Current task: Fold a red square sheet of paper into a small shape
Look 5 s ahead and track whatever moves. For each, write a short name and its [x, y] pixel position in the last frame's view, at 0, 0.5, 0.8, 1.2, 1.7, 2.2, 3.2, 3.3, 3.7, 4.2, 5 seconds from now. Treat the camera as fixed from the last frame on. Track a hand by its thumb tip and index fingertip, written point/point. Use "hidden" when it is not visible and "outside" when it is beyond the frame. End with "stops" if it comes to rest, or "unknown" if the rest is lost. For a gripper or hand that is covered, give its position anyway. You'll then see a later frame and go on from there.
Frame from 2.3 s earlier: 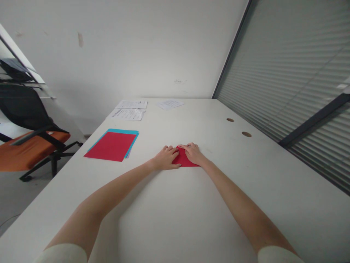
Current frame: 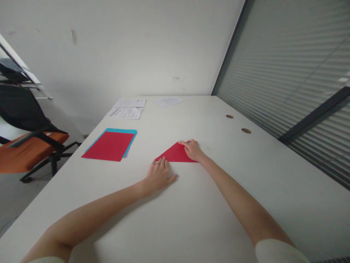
left hand: [177, 176]/[168, 162] [163, 169]/[155, 164] [183, 179]/[177, 159] [182, 183]/[176, 161] stops
right hand: [185, 147]/[178, 141] [185, 147]/[177, 141] [185, 147]/[177, 141] [185, 147]/[177, 141] [184, 145]/[177, 141] [183, 143]/[177, 140] [190, 171]/[191, 163] [194, 171]/[195, 163] [204, 168]/[205, 161] [174, 174]/[178, 161] [195, 166]/[195, 157]

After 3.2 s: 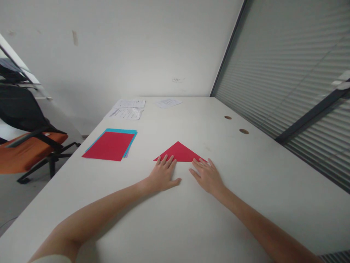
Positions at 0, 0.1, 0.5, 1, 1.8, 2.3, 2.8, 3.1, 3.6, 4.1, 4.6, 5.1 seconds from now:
left hand: [180, 180]/[177, 160] [180, 180]/[177, 160] [180, 180]/[176, 161] [180, 179]/[177, 160] [180, 179]/[176, 160] [179, 177]/[176, 160] [171, 179]/[167, 160] [168, 177]/[168, 160] [169, 178]/[167, 160] [169, 178]/[168, 160] [169, 178]/[167, 160] [161, 175]/[159, 160]
right hand: [189, 169]/[191, 161] [193, 169]/[194, 162] [203, 166]/[204, 159] [174, 172]/[178, 160] [194, 164]/[194, 156] [177, 171]/[178, 161] [171, 171]/[173, 154] [162, 174]/[166, 160] [176, 173]/[178, 162] [201, 172]/[200, 165] [177, 163]/[177, 153] [173, 166]/[173, 156]

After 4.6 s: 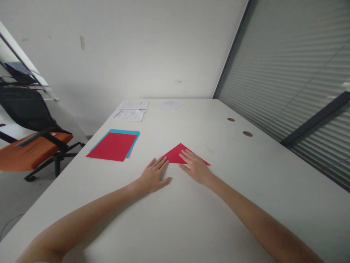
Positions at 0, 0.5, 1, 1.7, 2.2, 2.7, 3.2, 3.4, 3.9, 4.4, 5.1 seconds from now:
left hand: [171, 179]/[170, 162] [164, 177]/[162, 161] [184, 180]/[181, 164] [175, 180]/[171, 162] [175, 175]/[172, 163] [181, 179]/[176, 164] [180, 178]/[174, 163] [181, 179]/[174, 163] [181, 179]/[174, 163] [182, 178]/[174, 164] [170, 173]/[167, 162]
right hand: [179, 165]/[179, 154] [176, 168]/[175, 157] [177, 167]/[176, 158] [177, 168]/[176, 158] [177, 168]/[175, 158] [177, 168]/[176, 159] [174, 173]/[176, 163] [179, 174]/[181, 163] [208, 170]/[207, 166] [173, 170]/[174, 162] [172, 172]/[175, 162]

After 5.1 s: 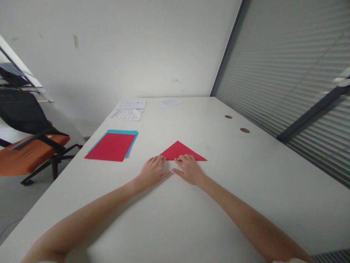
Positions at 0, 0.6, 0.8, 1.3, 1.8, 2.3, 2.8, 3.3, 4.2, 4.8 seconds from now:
left hand: [169, 171]/[166, 160] [170, 172]/[162, 163] [169, 172]/[161, 162] [169, 172]/[163, 165] [169, 172]/[164, 163] [168, 171]/[164, 162] [168, 171]/[162, 163] [167, 171]/[160, 162] [183, 164]/[181, 156] [178, 155]/[179, 152]
right hand: [172, 169]/[174, 160] [195, 167]/[194, 162] [204, 165]/[202, 163] [162, 168]/[164, 160] [199, 168]/[198, 163] [164, 170]/[166, 161] [194, 169]/[194, 162] [206, 168]/[206, 163] [196, 163]/[196, 160] [194, 151]/[190, 150]

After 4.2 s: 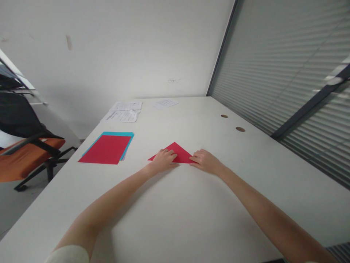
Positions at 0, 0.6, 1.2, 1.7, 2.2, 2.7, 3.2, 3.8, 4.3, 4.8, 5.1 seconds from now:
red paper folded into a triangle: [178, 154] [176, 150] [172, 140] [173, 139] [173, 141] [173, 140] [171, 143] [163, 136] [161, 140] [163, 143] [168, 145]
left hand: [178, 164]/[176, 157] [172, 156]/[174, 153] [164, 131]/[166, 132] [153, 121]/[155, 123] [152, 120]/[153, 123] [152, 121]/[154, 124] [164, 129]/[163, 130] [152, 126]/[152, 124] [151, 125]/[150, 125] [159, 127]/[161, 127] [163, 128]/[169, 130]
right hand: [190, 163]/[191, 160] [188, 151]/[184, 150] [182, 139]/[184, 141] [189, 131]/[189, 136] [190, 132]/[189, 136] [190, 132]/[189, 136] [186, 133]/[185, 137] [177, 150]/[166, 147] [172, 154]/[163, 156] [167, 153]/[165, 152] [172, 146]/[169, 144]

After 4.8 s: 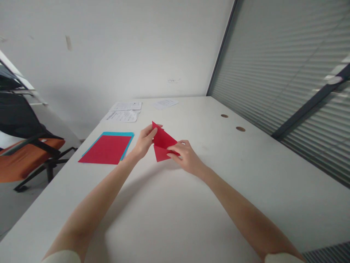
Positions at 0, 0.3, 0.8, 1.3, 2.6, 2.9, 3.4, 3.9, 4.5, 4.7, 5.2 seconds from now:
red paper folded into a triangle: [164, 143] [168, 146] [167, 145] [173, 155] [177, 159] [177, 160] [176, 150] [178, 143] [191, 134] [194, 136] [194, 136]
left hand: [159, 128]/[161, 127] [163, 129]/[169, 131] [162, 128]/[166, 130] [174, 138]/[172, 149] [175, 141]/[172, 152] [177, 143]/[177, 148] [174, 142]/[173, 136] [156, 125]/[153, 127] [155, 126]/[152, 125] [156, 125]/[154, 127] [158, 127]/[156, 129]
right hand: [168, 154]/[165, 152] [172, 146]/[170, 144] [168, 155]/[170, 149] [175, 142]/[174, 143] [176, 141]/[176, 142] [177, 140]/[176, 142] [176, 140]/[176, 143] [189, 144]/[192, 146] [206, 122]/[206, 125] [210, 119]/[208, 122] [209, 120]/[208, 122]

